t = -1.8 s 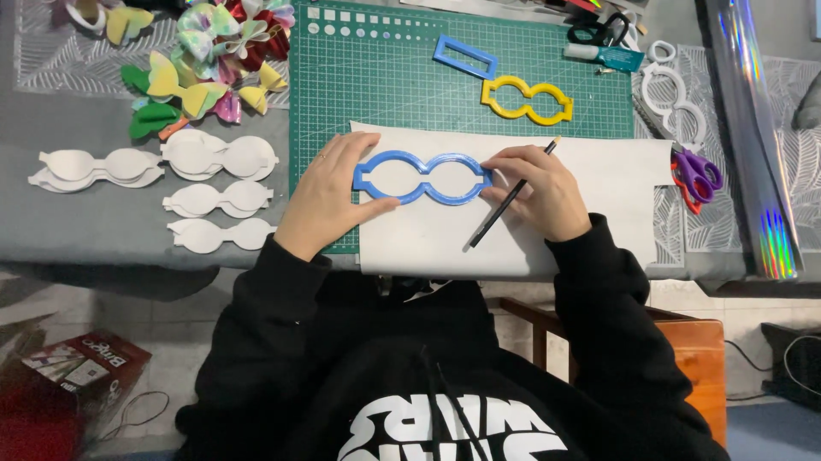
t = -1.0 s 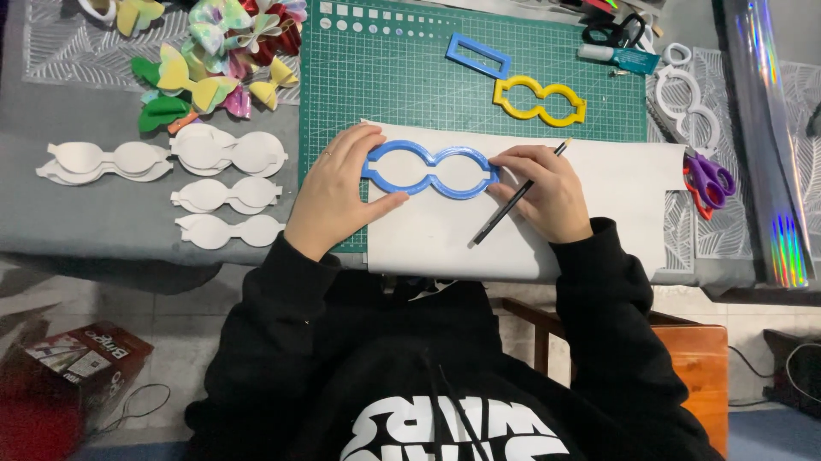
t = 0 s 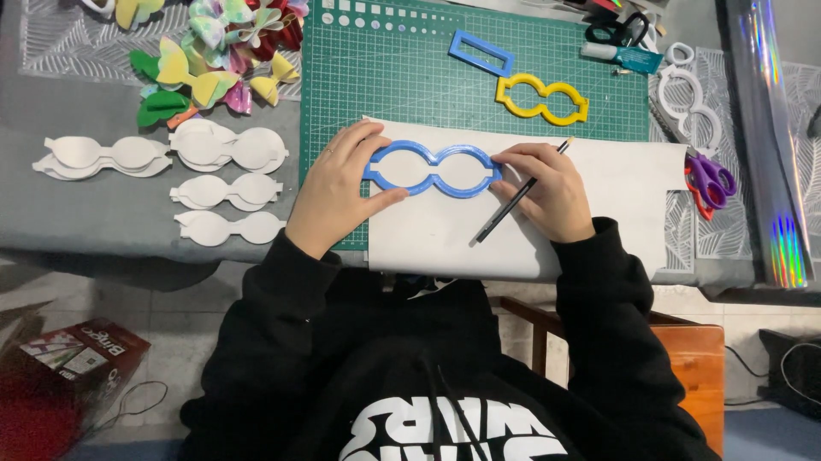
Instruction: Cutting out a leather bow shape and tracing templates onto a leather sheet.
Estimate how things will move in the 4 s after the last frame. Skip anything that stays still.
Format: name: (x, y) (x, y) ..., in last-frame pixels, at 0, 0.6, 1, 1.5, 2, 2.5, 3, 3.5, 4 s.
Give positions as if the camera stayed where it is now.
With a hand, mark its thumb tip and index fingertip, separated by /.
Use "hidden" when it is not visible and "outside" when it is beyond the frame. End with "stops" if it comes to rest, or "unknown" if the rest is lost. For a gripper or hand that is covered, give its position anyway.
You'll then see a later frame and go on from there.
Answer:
black pencil: (521, 193) (524, 191) (522, 193) (526, 191) (560, 159) (458, 161) (452, 167) (456, 152) (470, 115)
left hand: (407, 196)/(386, 146) (408, 198)/(386, 149) (409, 199)/(387, 150) (407, 197)/(395, 147) (406, 202)/(402, 150) stops
right hand: (492, 190)/(497, 160) (492, 189)/(497, 160) (494, 191)/(498, 161) (493, 193)/(498, 164) (483, 162)/(484, 149) (395, 166)/(414, 160) (390, 173)/(409, 166) (399, 168)/(416, 160) (427, 170)/(442, 159)

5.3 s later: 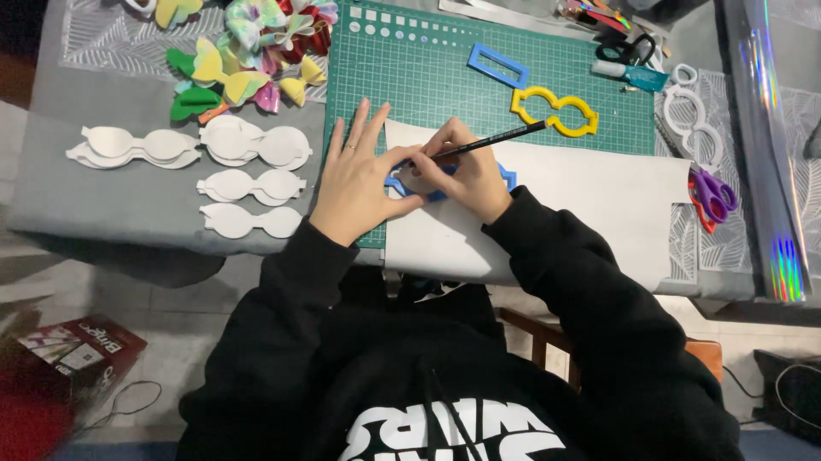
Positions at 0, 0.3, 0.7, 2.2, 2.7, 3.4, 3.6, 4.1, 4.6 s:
black pencil: (472, 146) (468, 145) (484, 151) (561, 154) (569, 164) (570, 159) (534, 161) (534, 160) (555, 123)
right hand: (416, 158)/(434, 151) (413, 162)/(432, 155) (430, 156)/(447, 151) (500, 156)/(520, 153) (509, 166)/(529, 164) (501, 168)/(521, 165) (477, 167)/(494, 165) (475, 171)/(493, 169) (505, 163)/(521, 156)

